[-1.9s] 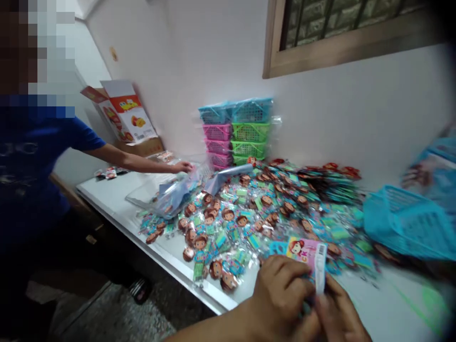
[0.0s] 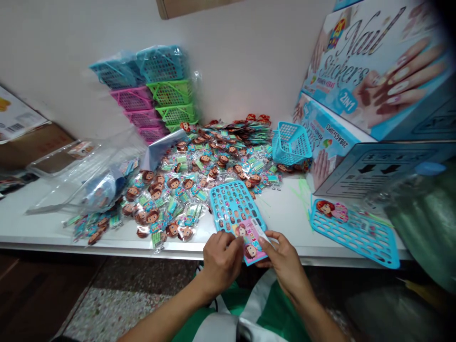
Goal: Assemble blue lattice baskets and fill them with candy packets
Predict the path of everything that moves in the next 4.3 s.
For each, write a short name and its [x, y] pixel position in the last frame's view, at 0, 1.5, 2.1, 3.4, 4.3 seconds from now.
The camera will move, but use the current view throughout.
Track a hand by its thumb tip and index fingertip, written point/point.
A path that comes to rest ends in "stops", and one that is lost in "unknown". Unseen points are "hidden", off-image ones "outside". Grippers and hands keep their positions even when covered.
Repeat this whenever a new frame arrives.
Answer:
pink cartoon label card: [250, 241] [233, 217] [238, 213] [263, 209] hidden
blue lidded basket in clear wrap: [235, 212] [233, 210] [233, 211] [249, 213] [246, 196]
left hand: [240, 246]/[244, 241] [240, 248]/[245, 243] [239, 249]/[244, 241] [241, 235]/[273, 205] [239, 205]/[250, 180]
right hand: [263, 238]/[264, 234] [243, 241]/[240, 221] [246, 241]/[243, 219] [282, 214]/[273, 207] [263, 210]/[264, 215]

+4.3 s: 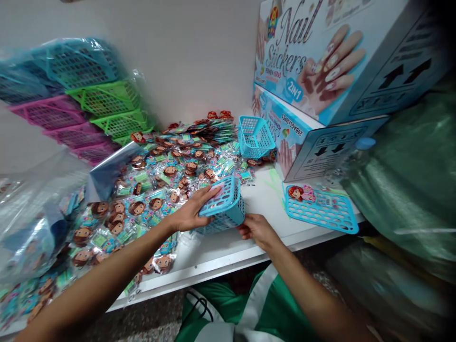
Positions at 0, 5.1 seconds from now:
blue lidded basket in clear wrap: [221, 205] [13, 55]
clear plastic tray: [39, 214] [37, 223]
left hand: [214, 221]/[220, 189] outside

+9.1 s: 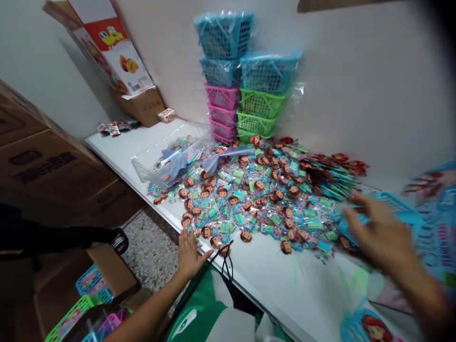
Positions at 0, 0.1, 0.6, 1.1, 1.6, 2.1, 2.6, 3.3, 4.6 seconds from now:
pile of cartoon candy packets: [260, 195] [260, 195] [256, 202] [255, 193] [255, 195] [256, 204] [258, 203] [258, 193] [263, 208]
left hand: [210, 249]/[193, 228] [209, 246]/[194, 226] [224, 236]/[219, 213] [270, 224]/[268, 203] [299, 207]/[306, 182] [273, 220]/[277, 196] [244, 245]/[240, 220] [329, 249]/[330, 225] [255, 261]/[257, 242]

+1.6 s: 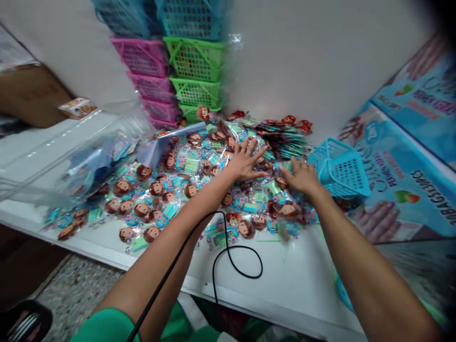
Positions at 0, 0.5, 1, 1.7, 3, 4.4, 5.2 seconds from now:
open blue lattice basket: [340, 169] [340, 169] [340, 169] [340, 169] [340, 169] [347, 153] [207, 246]
pile of cartoon candy packets: [217, 181] [219, 186] [222, 185] [219, 175] [226, 185] [226, 176] [226, 176]
left hand: [267, 176]/[266, 146] [243, 199]/[239, 166] [217, 247]/[206, 216] [305, 212]/[299, 185] [235, 262]/[232, 236] [332, 277]/[331, 270] [195, 284]/[211, 272]
right hand: [281, 169]/[293, 158] [227, 244]/[232, 214] [276, 222]/[276, 210] [325, 202]/[325, 193] [272, 233]/[279, 233] [334, 159]/[337, 167] [225, 303]/[223, 275]

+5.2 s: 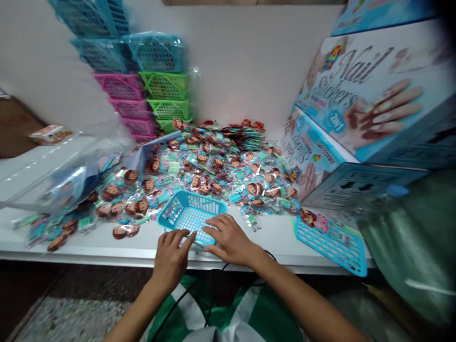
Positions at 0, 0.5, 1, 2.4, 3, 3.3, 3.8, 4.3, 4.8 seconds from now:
open blue lattice basket: [192, 217] [171, 222] [164, 221] stops
small bunch of cartoon candy packets: hidden hidden hidden [224, 239] [227, 233] [226, 231] [224, 231] [231, 220] [234, 230]
left hand: [186, 244]/[197, 233] [175, 247]/[190, 233] [232, 241]/[228, 219] [223, 221]/[223, 223] [224, 217]/[222, 214] [222, 216]/[224, 215] [220, 218]/[219, 215] [225, 208]/[226, 203] [233, 214]/[232, 216]
right hand: [209, 247]/[205, 230] [286, 211]/[286, 198] unknown

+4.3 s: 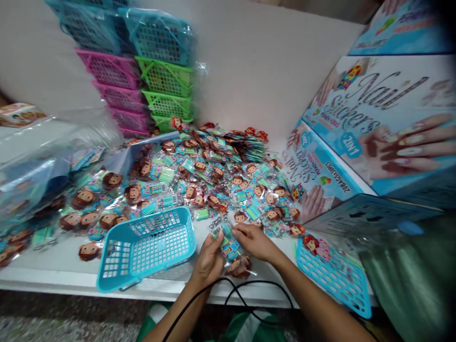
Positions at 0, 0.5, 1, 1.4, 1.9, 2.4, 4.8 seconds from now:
small bunch of cartoon candy packets: [231, 248] [234, 260] [237, 248] [237, 253] [248, 262] [238, 260] [230, 256]
red-haired girl candy packet: hidden hidden [292, 228] [288, 229] [315, 212] [256, 271] hidden
left hand: [226, 233]/[225, 225] [233, 240]/[231, 239] [231, 230]/[240, 234] [236, 238]/[240, 238] [242, 241]/[250, 239] [235, 238]/[239, 231] [225, 243]/[231, 239]
right hand: [234, 229]/[236, 240] [283, 182]/[282, 187] [248, 267]/[239, 263] [303, 229]/[304, 235] [335, 219]/[329, 220] [286, 236]/[275, 248] [266, 194]/[257, 186]

